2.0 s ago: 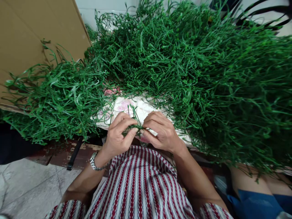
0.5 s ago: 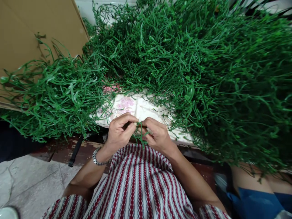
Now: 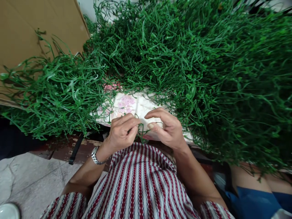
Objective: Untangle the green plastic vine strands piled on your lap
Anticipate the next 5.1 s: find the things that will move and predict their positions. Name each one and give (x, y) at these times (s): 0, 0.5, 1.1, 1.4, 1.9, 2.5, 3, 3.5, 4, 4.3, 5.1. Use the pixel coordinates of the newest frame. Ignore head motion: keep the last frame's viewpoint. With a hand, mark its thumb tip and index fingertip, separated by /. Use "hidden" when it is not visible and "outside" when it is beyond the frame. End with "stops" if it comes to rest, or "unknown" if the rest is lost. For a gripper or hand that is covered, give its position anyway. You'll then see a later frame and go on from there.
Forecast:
small green plastic vine tangle: (140, 130) (139, 129) (140, 128) (142, 126) (142, 140) (142, 131) (150, 115) (147, 125) (148, 130) (150, 124) (147, 135)
left hand: (134, 124)/(141, 124) (137, 125)/(140, 127) (135, 125)/(139, 128) (138, 124)/(142, 125) (133, 137)/(139, 145) (138, 124)/(142, 127) (153, 109)/(151, 109) (152, 116)/(151, 116) (150, 119)/(145, 123) (151, 114)/(149, 117) (150, 122)/(143, 128)
right hand: (146, 125)/(144, 120) (140, 129)/(142, 128) (152, 125)/(151, 125) (140, 128)/(141, 121) (148, 148)/(149, 150) (176, 132)/(172, 138) (148, 115)/(149, 110) (153, 120)/(153, 121) (158, 120)/(159, 128) (153, 115)/(153, 119) (148, 126)/(156, 134)

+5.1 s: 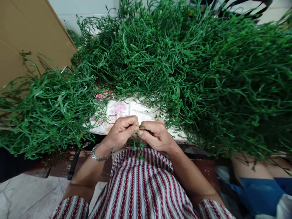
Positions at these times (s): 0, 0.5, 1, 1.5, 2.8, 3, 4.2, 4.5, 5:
small green plastic vine tangle: (139, 139) (138, 132) (136, 130) (134, 131) (137, 120) (134, 121) (129, 116) (130, 119) (126, 122)
left hand: (140, 126)/(134, 133) (137, 123)/(133, 128) (135, 118)/(133, 123) (130, 109)/(128, 117) (134, 108)/(130, 116) (124, 102)/(122, 111) (128, 106)/(127, 111) (132, 105)/(130, 112) (123, 109)/(126, 107)
right hand: (139, 131)/(147, 138) (141, 122)/(142, 128) (134, 126)/(135, 126) (134, 130)/(136, 137) (135, 116)/(135, 117) (135, 122)/(134, 124) outside/(288, 34) (136, 120)/(133, 115) (131, 123)/(128, 124)

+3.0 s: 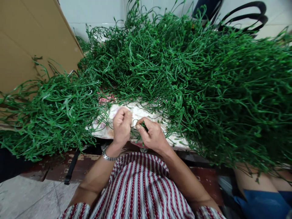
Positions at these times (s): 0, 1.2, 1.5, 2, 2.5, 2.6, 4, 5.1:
small green plastic vine tangle: (137, 127) (132, 122) (134, 124) (129, 127) (134, 128) (135, 131) (135, 151) (134, 131)
left hand: (128, 108)/(125, 116) (132, 112)/(130, 117) (137, 111)/(134, 118) (127, 114)/(130, 113) (128, 126)/(131, 123) (129, 130)/(131, 129) (133, 147)/(131, 151) (132, 130)/(128, 136)
right hand: (138, 127)/(137, 129) outside/(286, 55) (139, 126)/(137, 121) (134, 128)/(131, 129) (137, 127)/(134, 129) (138, 127)/(134, 129) (135, 147)/(139, 149) (133, 137)/(131, 127)

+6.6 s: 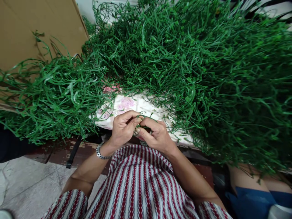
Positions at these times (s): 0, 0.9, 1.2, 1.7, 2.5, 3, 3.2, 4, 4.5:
small green plastic vine tangle: (141, 125) (148, 132) (146, 128) (144, 137) (142, 115) (146, 112) (145, 112) (152, 105) (158, 108)
left hand: (141, 118)/(142, 120) (146, 133)/(147, 132) (141, 128)/(146, 128) (142, 136)/(139, 138) (146, 111)/(145, 113) (145, 105)/(144, 111) (146, 100)/(142, 108) (157, 100)/(149, 106) (160, 104)/(151, 109)
right hand: (137, 128)/(140, 131) (146, 132)/(149, 134) (146, 128)/(150, 133) (144, 134)/(152, 140) (145, 113)/(146, 114) (146, 112)/(145, 116) (145, 112)/(145, 118) (151, 106)/(152, 110) (156, 107)/(159, 113)

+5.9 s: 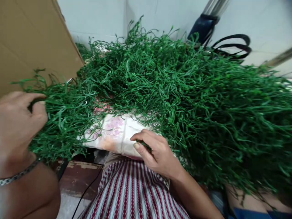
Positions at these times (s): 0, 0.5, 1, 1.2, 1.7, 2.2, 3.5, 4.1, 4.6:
long green plastic vine tangle: hidden hidden (163, 123) (151, 126) (144, 130) (140, 127) hidden (104, 123) (121, 126)

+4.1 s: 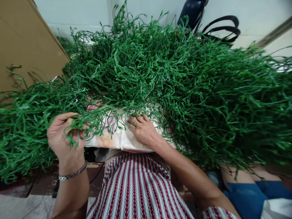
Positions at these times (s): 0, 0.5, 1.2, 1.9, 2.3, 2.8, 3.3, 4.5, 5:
long green plastic vine tangle: (98, 119) (116, 120) (130, 106) (129, 105) (127, 103) (123, 104) (138, 103) (120, 109) (116, 108)
green plastic vine strand: hidden hidden hidden hidden (174, 112) (200, 102) (194, 108) (199, 108) (286, 70)
left hand: (74, 120)/(73, 115) (97, 122)/(102, 119) (126, 117)/(128, 108) (122, 114)/(124, 105) (119, 112)/(118, 102) (115, 111)/(113, 106) (150, 117)/(165, 107) (116, 112)/(115, 107) (108, 112)/(111, 109)
right hand: (133, 126)/(129, 122) (154, 120)/(153, 116) (136, 137)/(132, 131) (152, 123)/(148, 123) (182, 112)/(176, 108) (212, 104)/(204, 100) (200, 110)/(194, 106) (211, 104)/(204, 104) outside

